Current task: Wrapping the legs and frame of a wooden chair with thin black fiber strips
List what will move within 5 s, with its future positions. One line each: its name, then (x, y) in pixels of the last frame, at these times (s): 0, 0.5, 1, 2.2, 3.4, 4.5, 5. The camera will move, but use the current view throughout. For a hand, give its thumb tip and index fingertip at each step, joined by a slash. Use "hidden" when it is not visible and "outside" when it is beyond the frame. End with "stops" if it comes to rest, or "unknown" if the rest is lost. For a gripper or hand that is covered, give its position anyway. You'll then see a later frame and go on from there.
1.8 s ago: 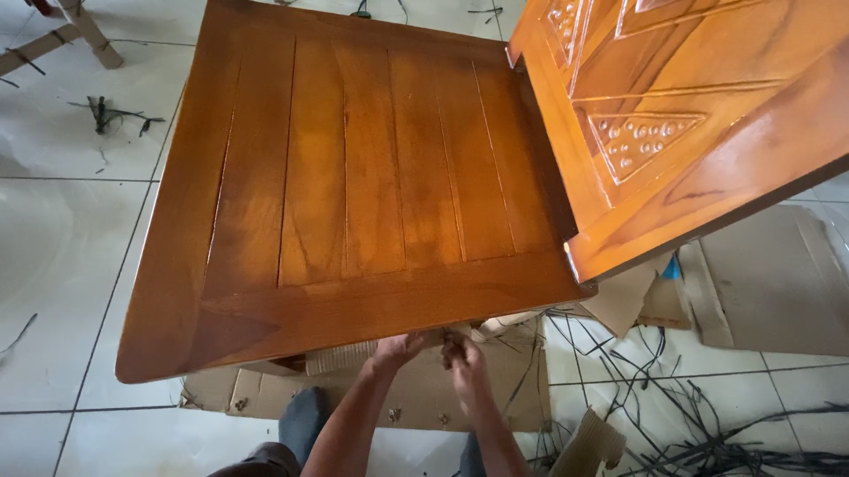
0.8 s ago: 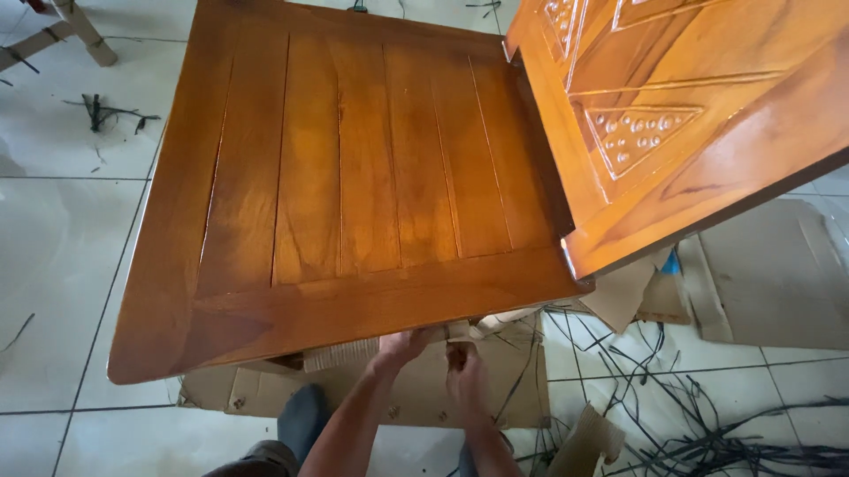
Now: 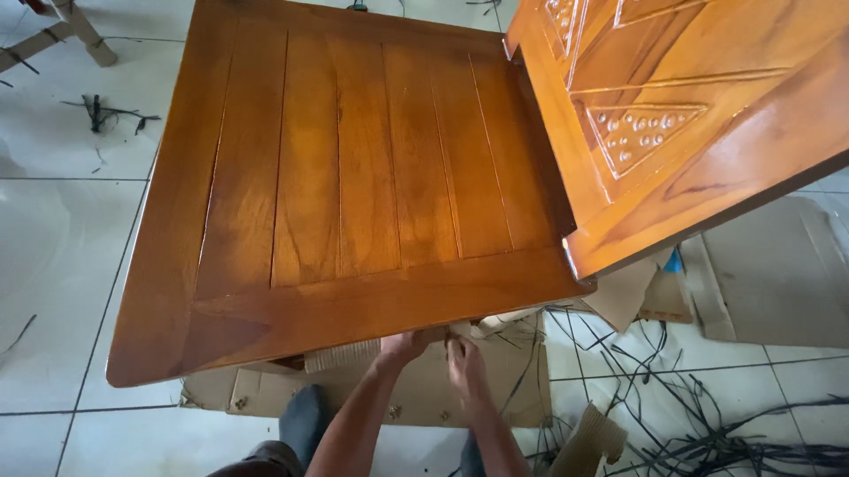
right hand: (453, 341)/(446, 351) (445, 346)/(446, 351) (457, 345)/(454, 345) (449, 336)/(452, 329) (452, 337)/(458, 329) (448, 339)/(452, 325) (452, 337)/(444, 326)

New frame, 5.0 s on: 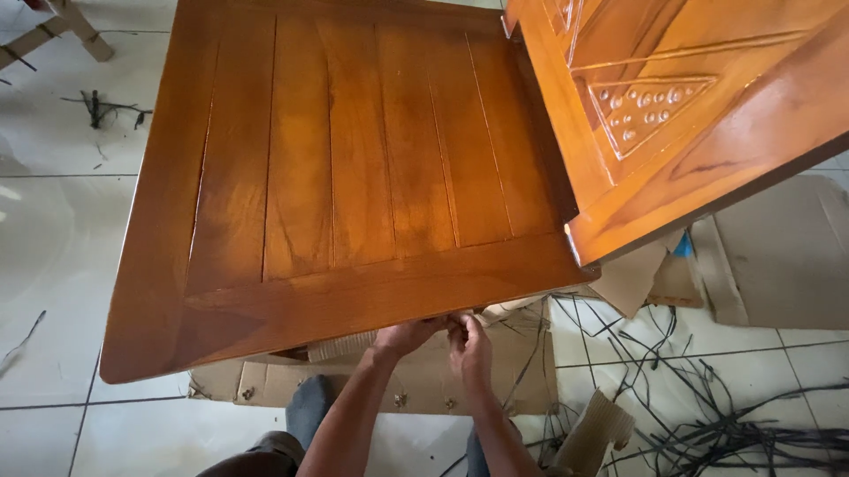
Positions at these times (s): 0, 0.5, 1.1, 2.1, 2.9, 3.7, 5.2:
left hand: (445, 317)/(441, 312) (443, 317)/(437, 312) (440, 312)/(431, 314) (449, 319)/(439, 301) (436, 305)/(430, 311) (425, 364)/(424, 351) (485, 409)/(486, 402)
right hand: (456, 328)/(448, 317) (452, 334)/(450, 321) (447, 341)/(451, 333) (447, 340)/(448, 345) (436, 363)/(438, 363) (456, 410)/(456, 403) (528, 423)/(530, 413)

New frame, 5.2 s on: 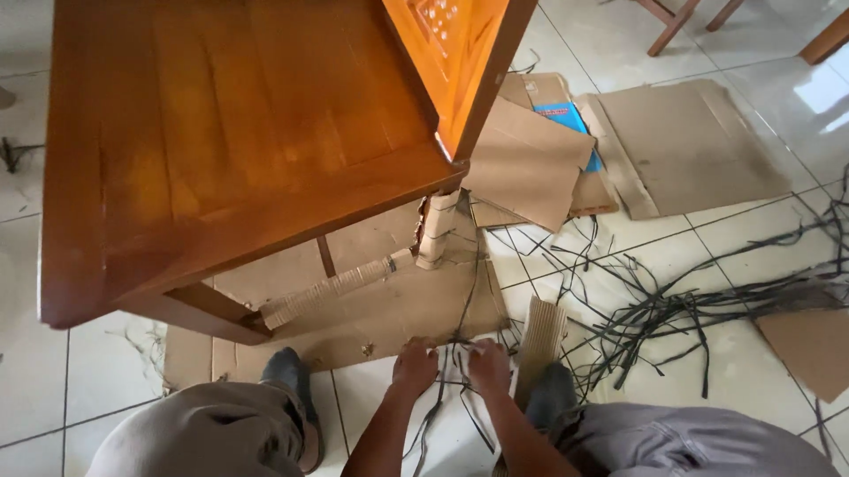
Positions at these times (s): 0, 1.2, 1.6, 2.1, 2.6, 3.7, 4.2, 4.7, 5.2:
thin black fiber strip: (454, 343) (460, 338) (457, 339) (453, 335) (426, 341) (408, 360) (406, 370) (389, 352) (354, 356)
left hand: (431, 352)/(433, 348) (429, 359)/(432, 352) (430, 359)/(426, 350) (428, 357)/(427, 353) (423, 336)/(426, 330) (410, 351)/(405, 348) (408, 371)/(407, 372) (363, 355)/(358, 345) (276, 315)/(292, 317)
right hand: (476, 358)/(477, 349) (495, 311)/(490, 305) (488, 313)/(494, 307) (475, 311)/(470, 305) (437, 339)/(431, 343) (430, 359)/(441, 349) (408, 357)/(412, 359) (397, 341)/(394, 344) (364, 360)/(361, 362)

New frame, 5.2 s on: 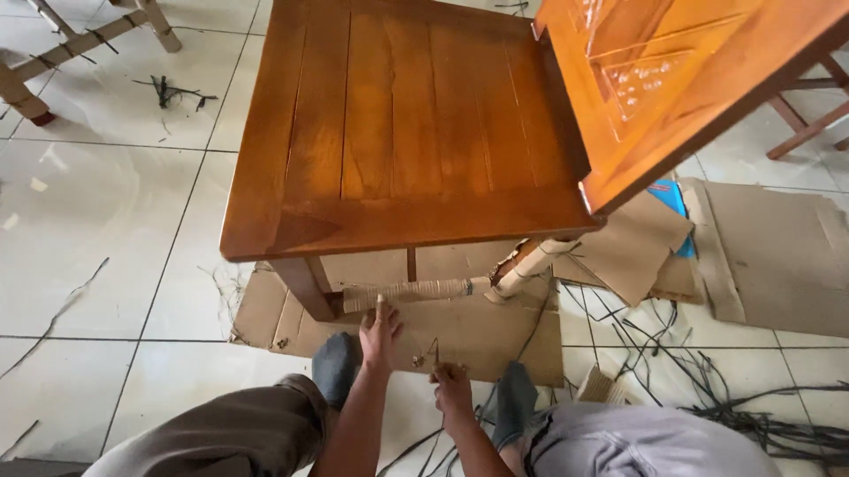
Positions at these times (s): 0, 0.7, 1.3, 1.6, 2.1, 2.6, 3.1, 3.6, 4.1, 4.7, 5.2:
thin black fiber strip: (435, 362) (423, 359) (415, 339) (407, 317) (411, 317) (420, 313) (419, 300) (414, 294) (420, 303) (422, 304) (419, 309)
left hand: (380, 301)/(388, 307) (369, 291)/(378, 295) (364, 288)/(378, 296) (367, 287)/(373, 303) (369, 287)/(375, 303) (372, 284)/(369, 300) (374, 285)/(373, 303) (419, 289)/(410, 288) (420, 278)/(414, 284) (428, 278)/(415, 288) (422, 288)/(422, 280)
right hand: (439, 368)/(434, 369) (428, 363)/(424, 370) (419, 343)/(413, 347) (412, 319)/(403, 320) (416, 306)/(411, 309) (422, 292)/(425, 300) (419, 282)/(430, 300) (422, 282)/(418, 293) (425, 286)/(429, 305) (425, 285)/(432, 305) (431, 298)/(428, 308)

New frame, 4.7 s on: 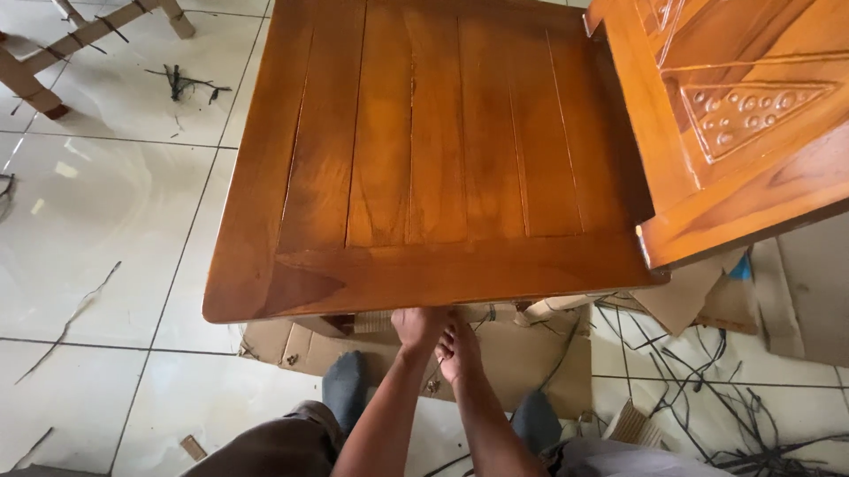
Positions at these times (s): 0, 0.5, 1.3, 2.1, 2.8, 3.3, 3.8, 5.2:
left hand: (455, 300)/(439, 308) (448, 313)/(448, 304) (446, 315)/(439, 314) (453, 318)/(449, 312) (454, 324)/(455, 317) (450, 322)/(455, 315) (454, 320)/(454, 311) (433, 305)/(432, 299)
right hand: (451, 307)/(457, 329) (456, 318)/(452, 330) (457, 329)/(460, 323) (454, 335)/(457, 327) (451, 327)/(451, 329) (463, 319)/(466, 318) (460, 325)/(462, 319) (459, 330)/(459, 329)

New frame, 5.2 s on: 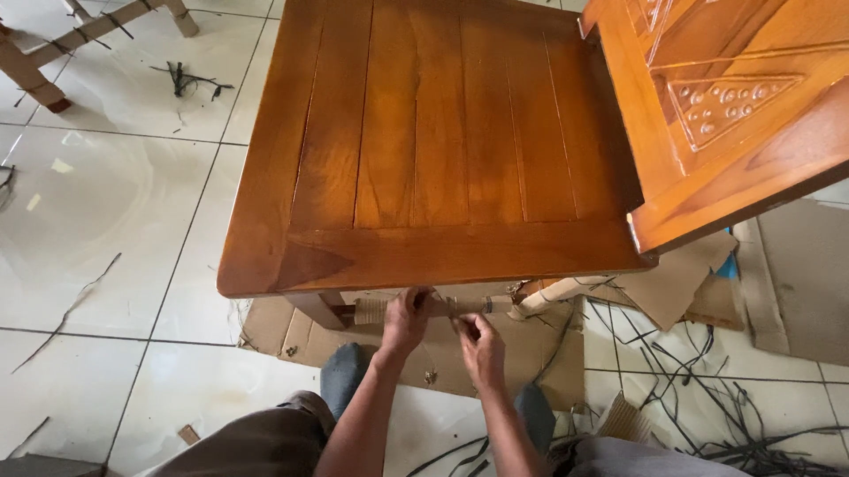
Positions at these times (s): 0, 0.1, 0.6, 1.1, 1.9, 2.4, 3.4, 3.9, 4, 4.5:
left hand: (433, 299)/(432, 294) (431, 295)/(428, 292) (427, 287)/(420, 302) (423, 295)/(417, 299) (434, 297)/(432, 299) (439, 291)/(438, 302) (445, 308)/(442, 304) (443, 310)/(441, 308) (441, 311)/(440, 308) (443, 311)/(441, 301)
right hand: (457, 324)/(457, 323) (456, 325)/(455, 324) (453, 332)/(450, 321) (452, 337)/(448, 327) (459, 328)/(455, 318) (449, 318)/(448, 310) (451, 309)/(453, 308) (452, 311)/(452, 306) (453, 312)/(452, 307) (451, 314)/(449, 314)

